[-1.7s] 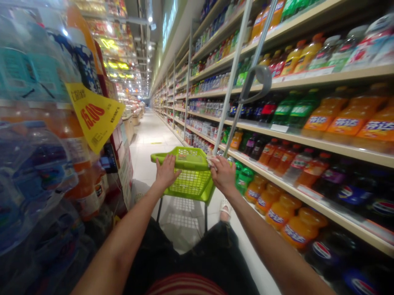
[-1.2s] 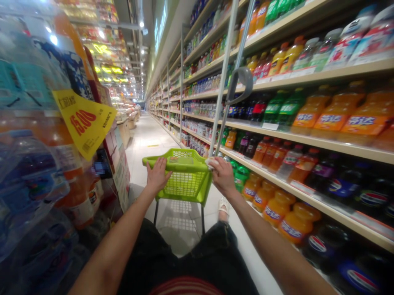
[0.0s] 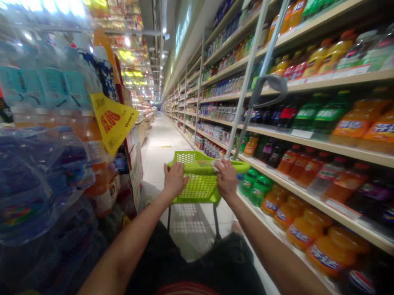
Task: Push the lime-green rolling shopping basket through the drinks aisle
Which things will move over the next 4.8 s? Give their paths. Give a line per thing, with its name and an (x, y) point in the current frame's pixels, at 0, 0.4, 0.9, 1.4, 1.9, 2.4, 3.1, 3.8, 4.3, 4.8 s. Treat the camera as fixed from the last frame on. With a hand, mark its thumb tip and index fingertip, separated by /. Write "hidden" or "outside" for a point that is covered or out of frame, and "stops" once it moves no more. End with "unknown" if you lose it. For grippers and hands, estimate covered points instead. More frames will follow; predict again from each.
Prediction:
lime-green shopping cart: (197, 177) (194, 177) (193, 175) (194, 174) (196, 176) (191, 171) (186, 172) (188, 174) (188, 170) (190, 166)
crumpled white wipe: (217, 166) (212, 161) (208, 161) (200, 162) (197, 166) (216, 164) (217, 167) (217, 166) (209, 165) (205, 163)
left hand: (187, 174)/(185, 164) (182, 173)/(179, 163) (180, 171)/(177, 161) (183, 171)/(180, 162) (190, 172)/(186, 164) (204, 179)/(202, 166) (209, 185)/(205, 167) (205, 184)/(203, 167) (200, 179)/(200, 165) (196, 175)/(196, 163)
right hand: (219, 172)/(214, 165) (212, 169)/(208, 160) (209, 169)/(205, 161) (202, 170)/(197, 162) (200, 172)/(195, 164) (220, 171)/(214, 163) (217, 171)/(216, 165) (219, 172)/(214, 165) (211, 169)/(206, 163) (207, 166)/(202, 162)

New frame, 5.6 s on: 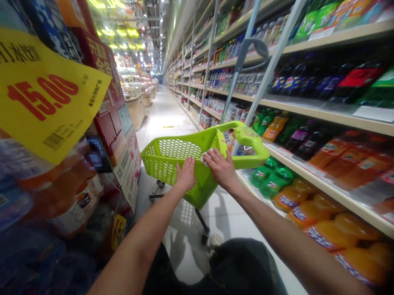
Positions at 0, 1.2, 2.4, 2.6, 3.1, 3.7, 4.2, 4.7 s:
crumpled white wipe: (206, 157) (211, 158) (240, 155) (240, 154) (215, 157) (221, 158) (212, 165) (204, 179)
left hand: (193, 175)/(195, 159) (214, 164)/(218, 163) (196, 176)/(197, 157) (196, 173)/(196, 154) (190, 170)/(196, 154) (190, 170)/(199, 155) (187, 180)/(194, 167) (186, 192)/(194, 180)
right hand: (209, 162)/(203, 157) (213, 167)/(210, 153) (238, 172)/(227, 162) (235, 168)/(225, 159) (214, 175)/(204, 167) (218, 175)/(208, 166) (211, 179)/(203, 171) (205, 190)/(198, 185)

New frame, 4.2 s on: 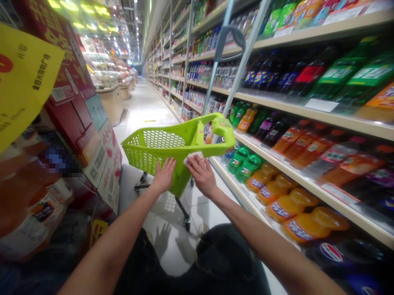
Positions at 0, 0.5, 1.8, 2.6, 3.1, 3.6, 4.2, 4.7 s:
crumpled white wipe: (193, 157) (186, 172) (188, 167) (191, 150) (187, 152) (200, 139) (182, 151) (186, 164)
left hand: (169, 175)/(176, 161) (170, 187)/(177, 174) (167, 185)/(170, 169) (169, 183)/(172, 167) (165, 184)/(167, 167) (186, 189)/(184, 172) (170, 184)/(170, 169) (168, 182)/(170, 167)
right hand: (193, 171)/(184, 164) (188, 183)/(180, 178) (190, 179)/(180, 174) (188, 167)/(180, 159) (186, 168)/(177, 161) (198, 152)/(191, 143) (182, 162)/(175, 157) (186, 173)/(180, 169)

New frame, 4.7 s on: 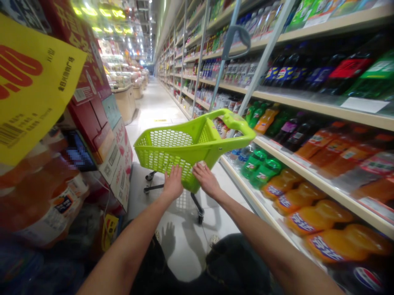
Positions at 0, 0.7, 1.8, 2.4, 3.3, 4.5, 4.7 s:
crumpled white wipe: (198, 166) (185, 159) (168, 162) (148, 154) (148, 146) (174, 151) (183, 165)
left hand: (179, 184)/(181, 168) (169, 178)/(170, 163) (152, 176)/(153, 162) (140, 175)/(139, 162) (141, 175)/(141, 162) (163, 175)/(164, 160) (168, 179)/(170, 165)
right hand: (198, 175)/(191, 171) (186, 169)/(178, 165) (166, 172)/(160, 168) (146, 166)/(141, 163) (147, 159)/(143, 155) (174, 164)/(167, 159) (183, 175)/(177, 171)

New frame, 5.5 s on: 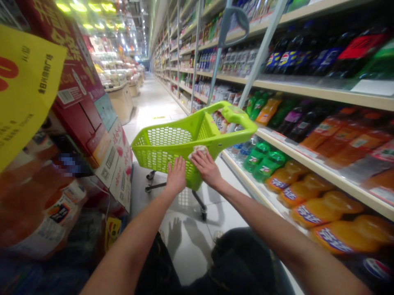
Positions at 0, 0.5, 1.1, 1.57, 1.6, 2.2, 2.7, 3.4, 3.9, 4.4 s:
lime-green shopping cart: (182, 147) (182, 146) (184, 150) (190, 154) (190, 154) (187, 157) (184, 156) (179, 157) stops
crumpled white wipe: (198, 152) (201, 148) (218, 137) (222, 144) (225, 143) (214, 149) (232, 145) (206, 157) (199, 160) (190, 160)
left hand: (182, 176)/(185, 161) (184, 169)/(187, 152) (188, 170)/(184, 148) (191, 174)/(188, 153) (191, 174)/(188, 154) (191, 177)/(188, 157) (236, 150)/(229, 140) (205, 164)/(205, 153) (196, 167)/(198, 156) (187, 168)/(190, 157)
right hand: (198, 166)/(190, 160) (203, 162)/(194, 155) (218, 147)/(211, 136) (225, 154)/(216, 146) (228, 153)/(219, 145) (217, 162)/(212, 147) (235, 158)/(229, 142) (220, 163)/(215, 152) (210, 170)/(207, 156) (209, 172)/(206, 157)

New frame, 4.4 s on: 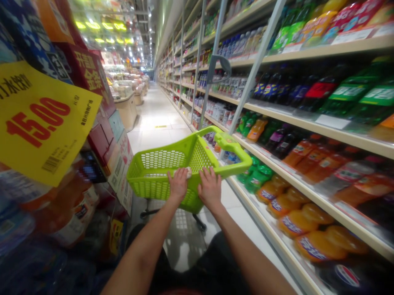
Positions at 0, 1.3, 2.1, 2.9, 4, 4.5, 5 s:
lime-green shopping cart: (179, 170) (183, 171) (190, 174) (189, 172) (186, 171) (184, 170) (183, 169)
crumpled white wipe: (187, 172) (140, 174) (167, 175) (181, 173) (201, 171) (196, 173) (210, 170)
left hand: (183, 179)/(186, 170) (140, 178)/(141, 171) (164, 180)/(166, 172) (180, 179)/(181, 170) (201, 177)/(201, 168) (197, 184)/(194, 168) (198, 185)/(193, 169)
right hand: (201, 183)/(198, 171) (199, 180)/(195, 171) (204, 186)/(202, 174) (206, 182)/(204, 171) (217, 184)/(215, 171) (198, 180)/(196, 171) (213, 175)/(209, 170)

